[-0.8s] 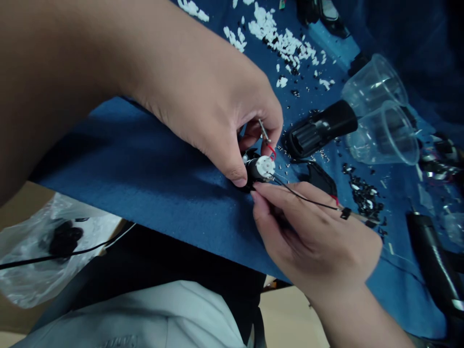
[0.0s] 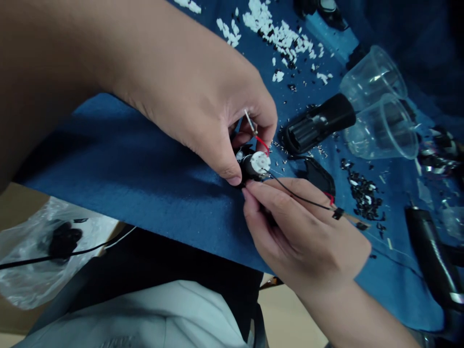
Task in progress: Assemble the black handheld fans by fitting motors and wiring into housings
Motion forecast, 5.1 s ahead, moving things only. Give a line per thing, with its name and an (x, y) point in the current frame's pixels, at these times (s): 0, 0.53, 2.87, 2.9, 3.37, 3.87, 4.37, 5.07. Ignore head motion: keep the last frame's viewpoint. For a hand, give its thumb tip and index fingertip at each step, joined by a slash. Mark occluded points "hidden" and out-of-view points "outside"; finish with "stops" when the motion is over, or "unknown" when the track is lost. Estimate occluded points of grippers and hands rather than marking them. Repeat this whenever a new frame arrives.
motor in round black mount with red wires: (255, 164) (253, 165) (261, 171) (260, 170) (256, 176) (260, 180) (259, 168) (258, 170)
left hand: (243, 179)/(251, 155) (236, 176)/(251, 161) (248, 198)/(239, 192) (250, 198)/(237, 193) (257, 198)/(241, 185) (250, 196)/(244, 189) (243, 183)/(245, 184) (242, 180)/(248, 182)

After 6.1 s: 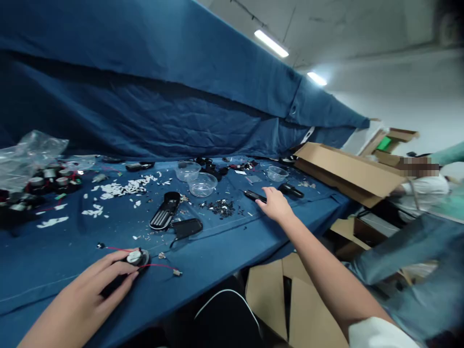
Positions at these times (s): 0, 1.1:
black electric screwdriver: (261, 199) (270, 244)
right hand: (253, 199)/(256, 192) (268, 278)/(265, 278)

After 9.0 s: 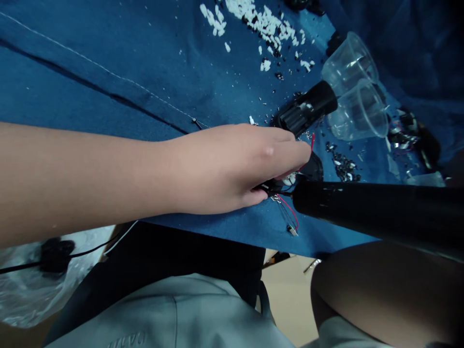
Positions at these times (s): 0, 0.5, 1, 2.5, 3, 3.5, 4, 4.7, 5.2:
motor in round black mount with red wires: (281, 183) (280, 182) (276, 176) (276, 174) (270, 173) (273, 169) (265, 167) (249, 165) (262, 189)
black fan handle shell with prongs: (312, 168) (312, 168) (312, 168) (312, 168) (314, 165) (309, 172) (294, 207) (310, 229) (298, 203)
black electric screwdriver: hidden hidden outside (404, 214) stops
left hand: (254, 189)/(272, 185) (255, 191)/(270, 184) (266, 189)/(270, 175) (275, 172)/(271, 164) (247, 200)/(257, 164) (261, 155)/(244, 150) (247, 142)/(228, 151) (245, 187)/(252, 157) (250, 208)/(257, 177)

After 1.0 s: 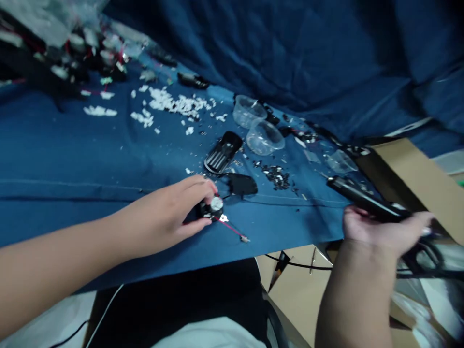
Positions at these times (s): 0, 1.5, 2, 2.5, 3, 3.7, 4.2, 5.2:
motor in round black mount with red wires: (213, 207) (212, 206) (209, 206) (206, 204) (204, 203) (196, 205) (210, 218) (214, 216)
black fan handle shell with prongs: (242, 185) (242, 185) (245, 185) (249, 189) (238, 221) (250, 234) (248, 215) (243, 216)
black electric screwdriver: (373, 204) (324, 193) stops
left hand: (210, 218)/(208, 208) (207, 207)/(209, 199) (196, 232)/(199, 202) (190, 201)/(184, 199) (183, 195)/(175, 203) (196, 223)/(198, 197) (205, 236)/(204, 211) (209, 227)/(207, 212)
right hand: (424, 212)/(385, 206) (187, 244)/(183, 242) (242, 200)/(241, 184) (251, 204)/(244, 184) (241, 238)/(227, 201) (248, 248)/(231, 207) (249, 227)/(232, 205) (230, 234)/(218, 194)

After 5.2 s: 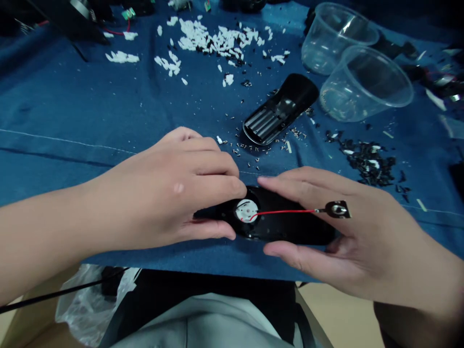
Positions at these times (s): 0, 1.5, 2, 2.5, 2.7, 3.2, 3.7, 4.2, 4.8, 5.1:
motor in round black mount with red wires: (246, 213) (238, 213) (239, 212) (244, 212) (243, 213) (242, 213) (237, 216) (238, 227) (242, 219) (244, 214)
black fan handle shell with prongs: (294, 219) (276, 221) (272, 218) (271, 223) (273, 221) (269, 220) (276, 233) (276, 239) (278, 237) (285, 223)
left hand: (236, 228)/(235, 203) (241, 220)/(237, 200) (235, 216)/(236, 196) (240, 224)/(238, 199) (235, 219)/(233, 203) (233, 220)/(234, 206) (230, 213)/(231, 190) (232, 227)/(248, 185) (238, 233)/(246, 200) (238, 228)/(240, 201)
right hand: (268, 248)/(256, 182) (253, 239)/(247, 182) (260, 232)/(242, 187) (258, 237)/(246, 183) (255, 240)/(250, 184) (251, 237)/(250, 186) (254, 233)/(255, 192) (251, 236)/(257, 194) (248, 238)/(252, 194) (252, 232)/(251, 186)

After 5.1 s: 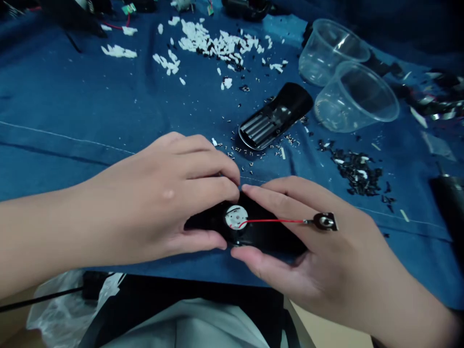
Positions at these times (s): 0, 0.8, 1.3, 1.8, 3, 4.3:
motor in round black mount with red wires: (234, 219) (235, 219) (233, 217) (231, 221) (223, 221) (223, 221)
black fan handle shell with prongs: (274, 232) (269, 229) (267, 230) (272, 230) (282, 240) (282, 240)
black electric screwdriver: (451, 211) (451, 211) (451, 211) (451, 211) outside hidden
left hand: (228, 234)/(231, 206) (230, 222)/(232, 214) (229, 232)/(234, 195) (218, 231)/(240, 195) unknown
right hand: (242, 239)/(242, 192) (241, 241)/(229, 197) (233, 241)/(238, 188) (242, 239)/(240, 194) outside unknown

